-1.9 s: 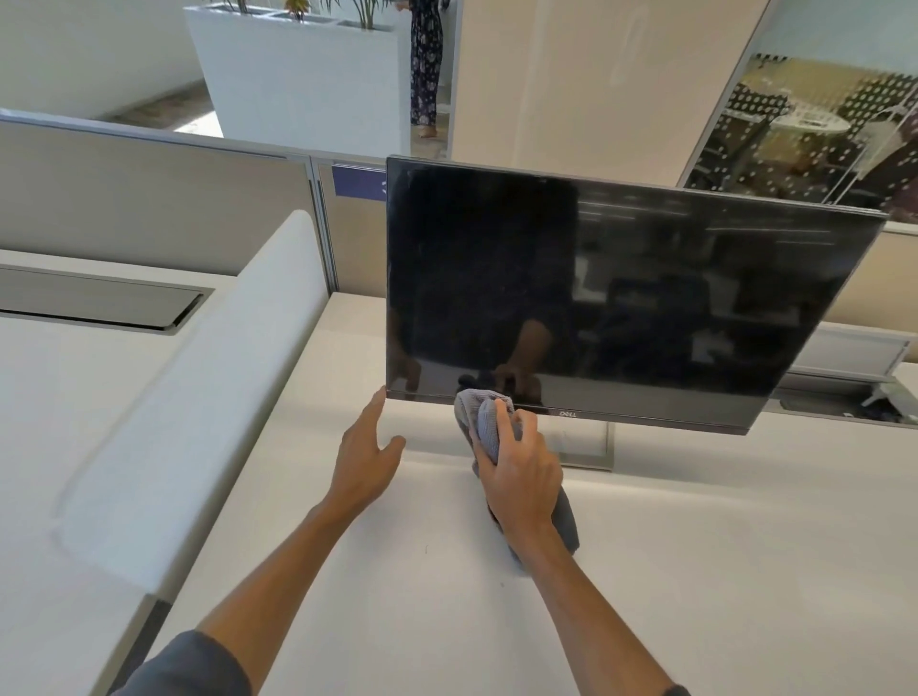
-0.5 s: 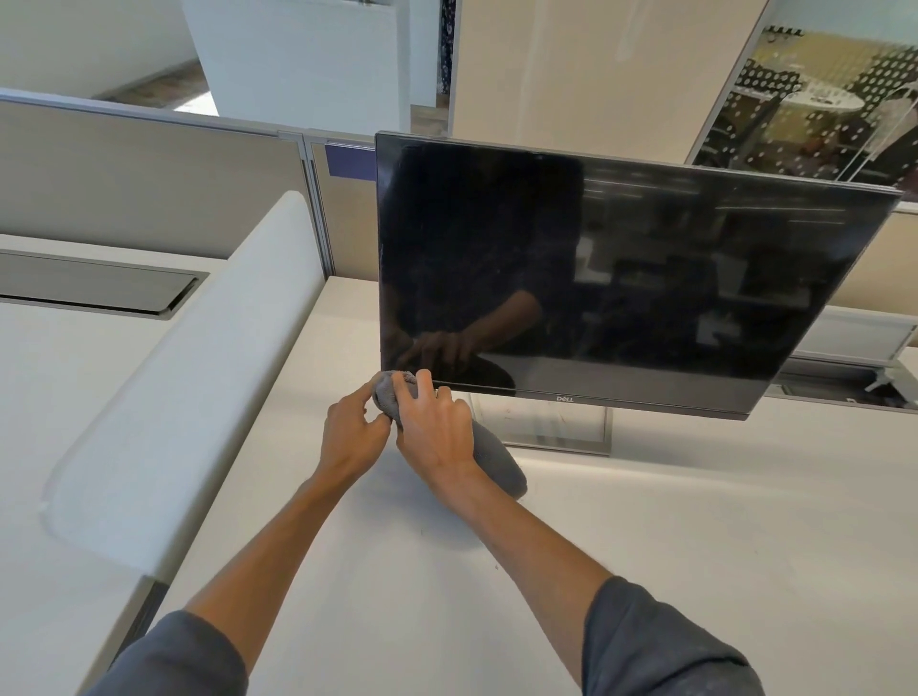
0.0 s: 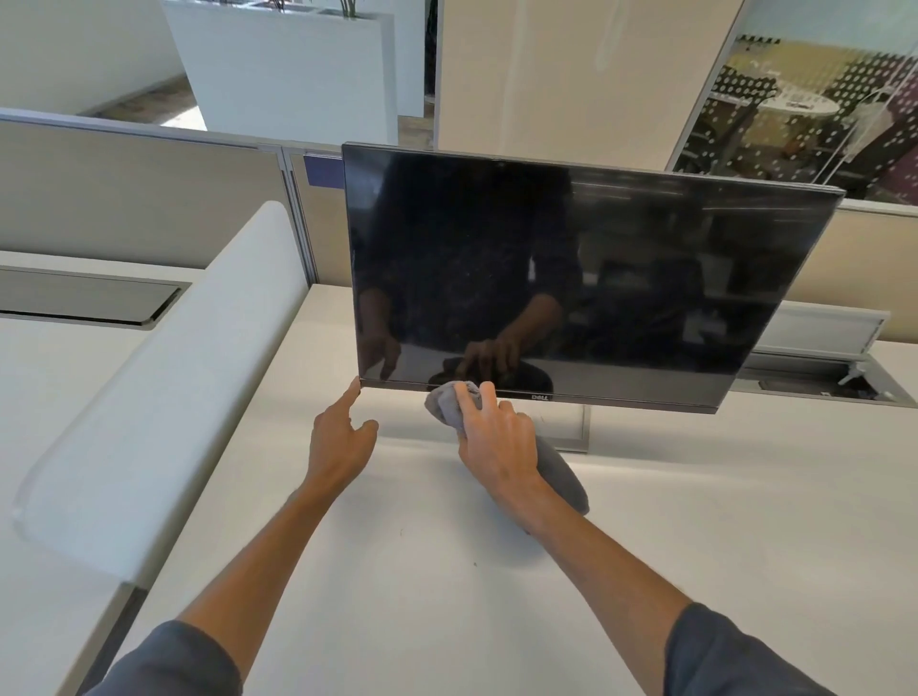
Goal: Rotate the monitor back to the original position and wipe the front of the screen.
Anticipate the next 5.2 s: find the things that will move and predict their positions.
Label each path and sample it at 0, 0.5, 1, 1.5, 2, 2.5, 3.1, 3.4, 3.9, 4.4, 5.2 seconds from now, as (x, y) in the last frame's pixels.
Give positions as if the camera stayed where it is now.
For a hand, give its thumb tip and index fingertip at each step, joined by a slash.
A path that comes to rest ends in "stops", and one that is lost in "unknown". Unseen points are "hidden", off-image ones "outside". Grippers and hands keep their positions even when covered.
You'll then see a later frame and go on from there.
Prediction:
grey cleaning cloth: (519, 445) (444, 440) (563, 455) (676, 470) (749, 487) (634, 516) (506, 445) (513, 454) (613, 492) (630, 473) (517, 458)
left hand: (368, 424)/(358, 379) (361, 426)/(364, 381) (395, 427)/(358, 379) (395, 425)/(358, 379) (394, 425)/(357, 377) (464, 456)/(445, 420) (461, 441)/(454, 420) (434, 437)/(432, 437) (455, 444)/(450, 416) stops
right hand: (454, 419)/(460, 379) (377, 410)/(382, 370) (497, 418)/(501, 382) (619, 436)/(613, 397) (703, 430)/(718, 416) (613, 472)/(617, 448) (456, 411)/(462, 404) (457, 439)/(451, 405) (563, 475)/(560, 442) (585, 446)/(584, 423) (495, 410)/(501, 410)

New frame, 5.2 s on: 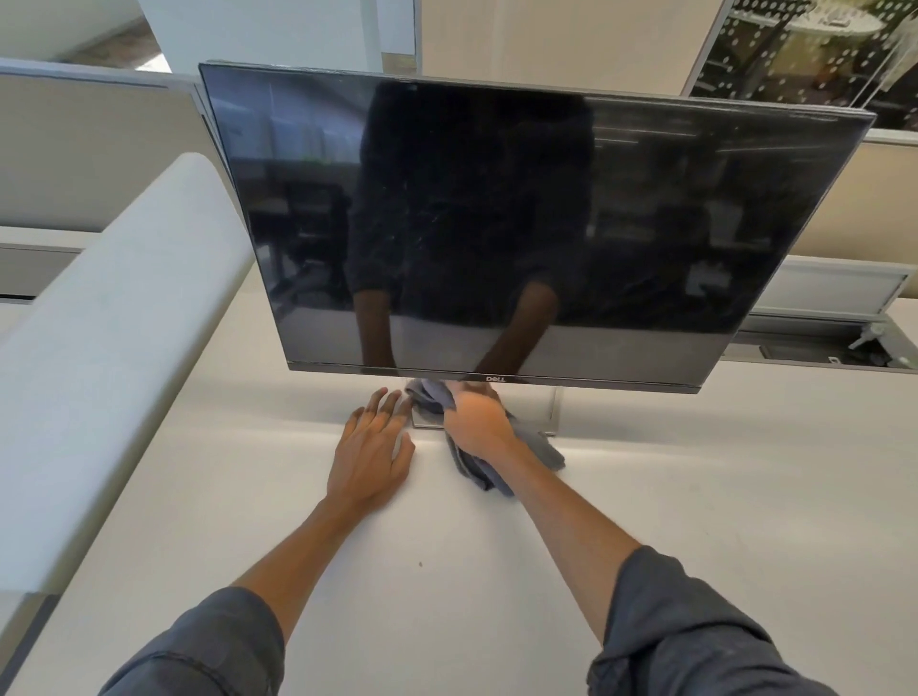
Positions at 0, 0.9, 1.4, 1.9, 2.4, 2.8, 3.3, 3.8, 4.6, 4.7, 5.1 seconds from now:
grey cleaning cloth: (479, 442) (471, 451) (508, 467) (567, 471) (482, 451) (590, 474) (621, 507) (672, 530) (716, 567) (700, 551) (673, 502)
left hand: (407, 431)/(405, 397) (382, 435)/(378, 408) (401, 431)/(401, 397) (401, 433)/(405, 406) (399, 434)/(399, 414) (411, 440)/(412, 409) (436, 469)/(430, 428) (702, 569)/(675, 476) (757, 563)/(727, 499) (757, 567)/(741, 516) (544, 506)/(550, 489)
right hand: (453, 391)/(464, 390) (436, 397)/(438, 393) (467, 434)/(465, 410) (526, 408)/(537, 393) (424, 426)/(416, 394) (547, 446)/(535, 407) (597, 452)/(608, 424) (675, 471)/(657, 465) unknown

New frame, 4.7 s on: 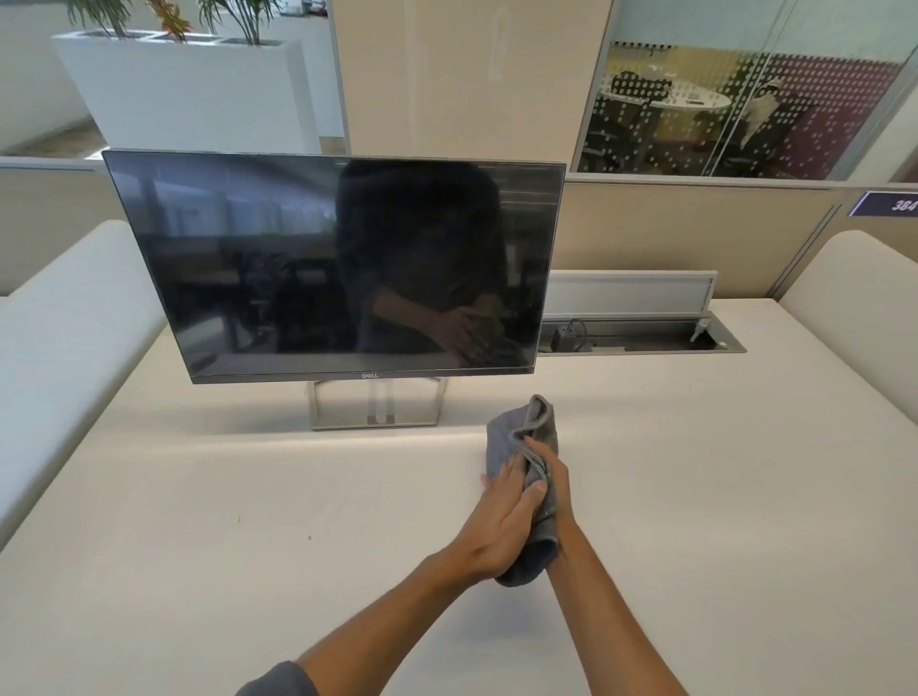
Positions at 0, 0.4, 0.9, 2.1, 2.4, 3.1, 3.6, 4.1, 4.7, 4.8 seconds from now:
grey cleaning cloth: (526, 485) (506, 451) (351, 393) (343, 417) (398, 417) (456, 425) (450, 412) (445, 421) stops
left hand: (541, 475)/(543, 448) (399, 462)/(408, 451) (197, 418)/(159, 392) (230, 403)/(188, 386) (295, 379)/(300, 388) (351, 373)/(349, 371) (366, 373)/(371, 374) stops
right hand: (520, 476)/(532, 473) (517, 398)/(519, 401) (318, 386)/(330, 351) (279, 402)/(299, 375) (333, 398)/(353, 371) (394, 416)/(396, 364) (402, 395)/(408, 353) (391, 404)/(396, 354) (394, 414)/(395, 363) (390, 414)/(392, 362)

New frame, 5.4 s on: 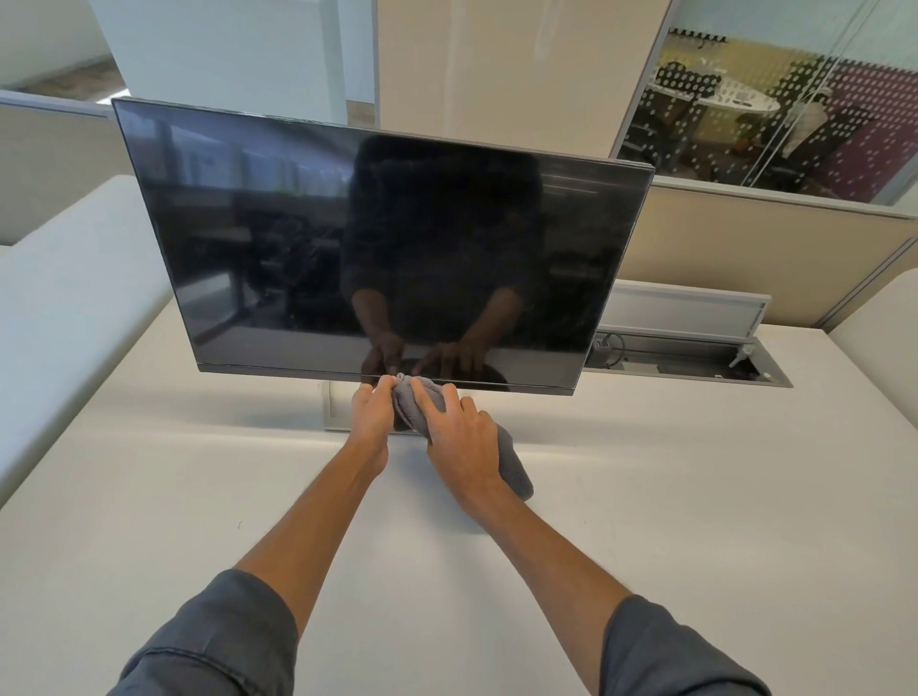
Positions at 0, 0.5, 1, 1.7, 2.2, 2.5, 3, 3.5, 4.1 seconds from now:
grey cleaning cloth: (468, 436) (468, 426) (468, 430) (468, 435) (464, 438) (482, 443) (492, 452) (495, 444) (486, 448)
right hand: (418, 428)/(420, 377) (421, 423)/(429, 374) (427, 426)/(438, 379) (417, 431)/(425, 380) (416, 419)/(424, 364) (433, 422)/(439, 364) (450, 411)/(470, 368) (448, 415)/(456, 371) (433, 415)/(451, 364)

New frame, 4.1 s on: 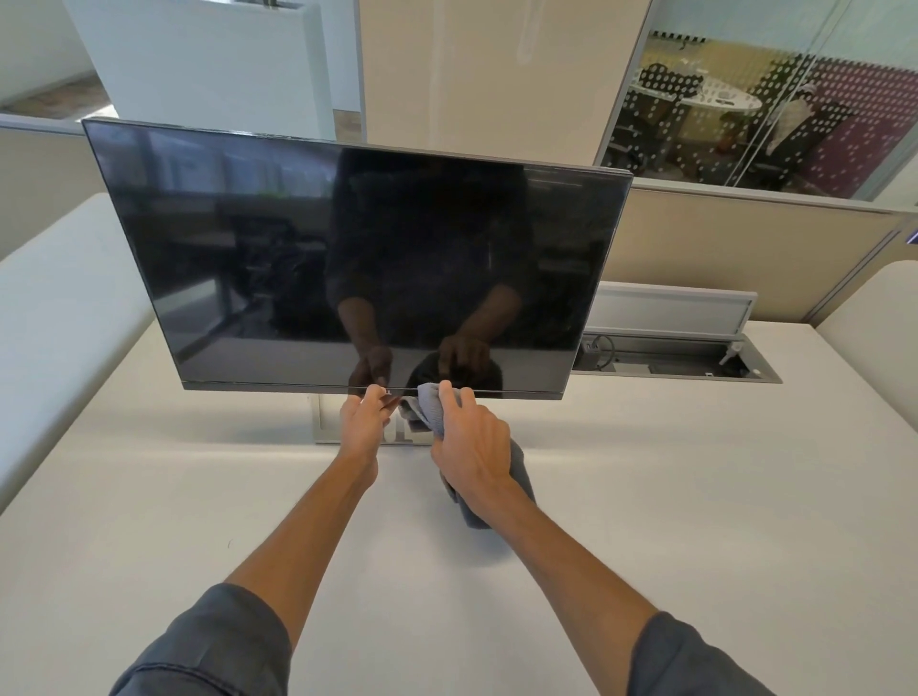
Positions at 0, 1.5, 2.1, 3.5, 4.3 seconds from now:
grey cleaning cloth: (476, 456) (512, 466) (619, 463) (629, 525) (645, 520)
left hand: (375, 388)/(383, 395) (371, 387)/(382, 395) (370, 387)/(383, 394) (440, 537)/(424, 484) (429, 546)/(407, 484)
right hand: (422, 425)/(439, 373) (495, 431)/(508, 389) (572, 430)/(586, 396) (595, 494)/(629, 452) (606, 522)/(630, 470)

